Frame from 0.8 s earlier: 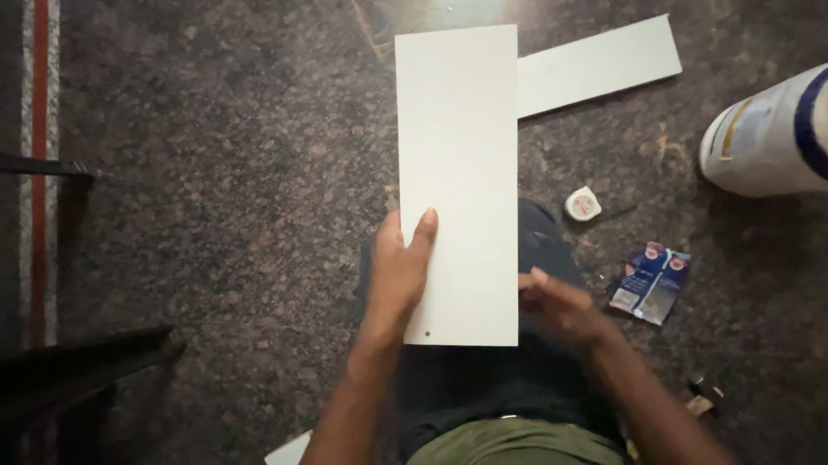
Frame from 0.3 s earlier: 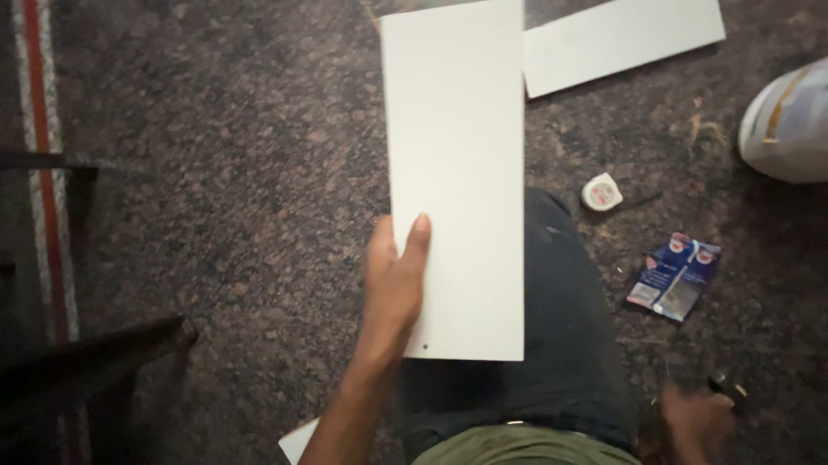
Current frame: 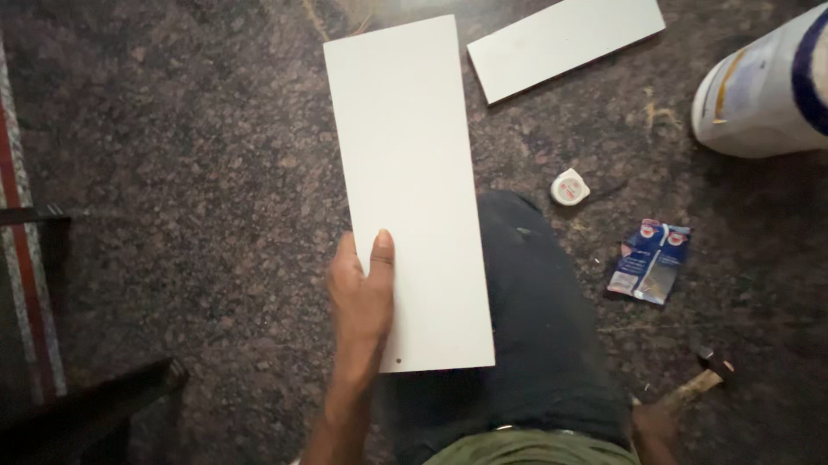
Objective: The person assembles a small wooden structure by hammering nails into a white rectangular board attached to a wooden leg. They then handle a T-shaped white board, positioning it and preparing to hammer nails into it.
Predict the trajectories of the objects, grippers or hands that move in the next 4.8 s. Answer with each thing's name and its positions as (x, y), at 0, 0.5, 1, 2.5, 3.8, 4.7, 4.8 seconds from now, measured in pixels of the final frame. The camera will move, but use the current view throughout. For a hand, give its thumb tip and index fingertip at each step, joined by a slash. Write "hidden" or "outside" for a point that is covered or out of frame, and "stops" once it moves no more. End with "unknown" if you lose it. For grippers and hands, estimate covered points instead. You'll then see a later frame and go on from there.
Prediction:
white rectangular board with attached wooden leg: (411, 196) (413, 190) (428, 205) (439, 200) (445, 196) stops
hammer with wooden handle: (681, 395) (707, 387) (523, 321) (479, 373) (477, 328) (477, 333) hidden
left hand: (381, 234)/(384, 243) (380, 226)/(376, 230) (394, 220)/(371, 221) (401, 136)/(402, 174) (405, 129)/(408, 183) (402, 128)/(417, 175) (406, 127)/(418, 173)
right hand: (627, 392)/(660, 408) (673, 376)/(668, 384) (575, 315)/(567, 321) (559, 359)/(526, 300) (536, 305)/(526, 292) (535, 286)/(518, 267) (527, 258)/(512, 239)

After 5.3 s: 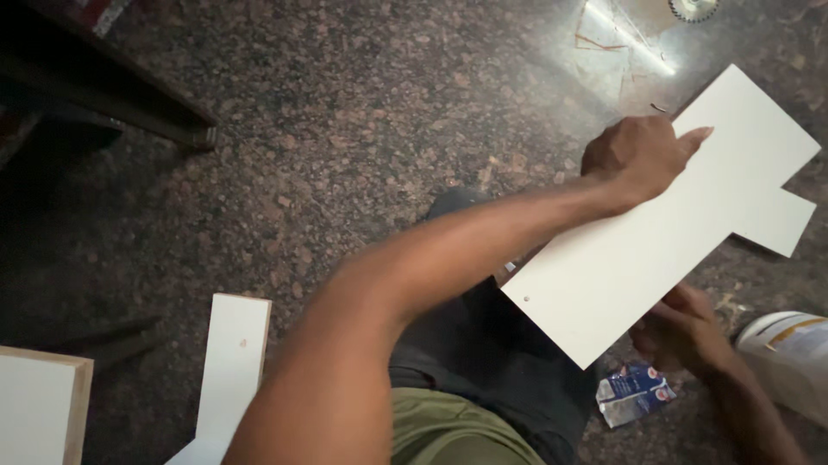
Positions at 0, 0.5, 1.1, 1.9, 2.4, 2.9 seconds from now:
white rectangular board with attached wooden leg: (660, 216) (659, 213) (670, 203) (669, 194) stops
left hand: (709, 132)/(664, 161) (700, 130)/(660, 146) (543, 274)/(568, 240) (542, 282)/(557, 241) (540, 289)/(560, 243) (550, 223)/(554, 229)
right hand: (639, 313)/(626, 303) (624, 334)/(613, 313) (701, 411)/(703, 375) (692, 405)/(699, 373) (690, 406)/(696, 375) (673, 407)/(738, 387)

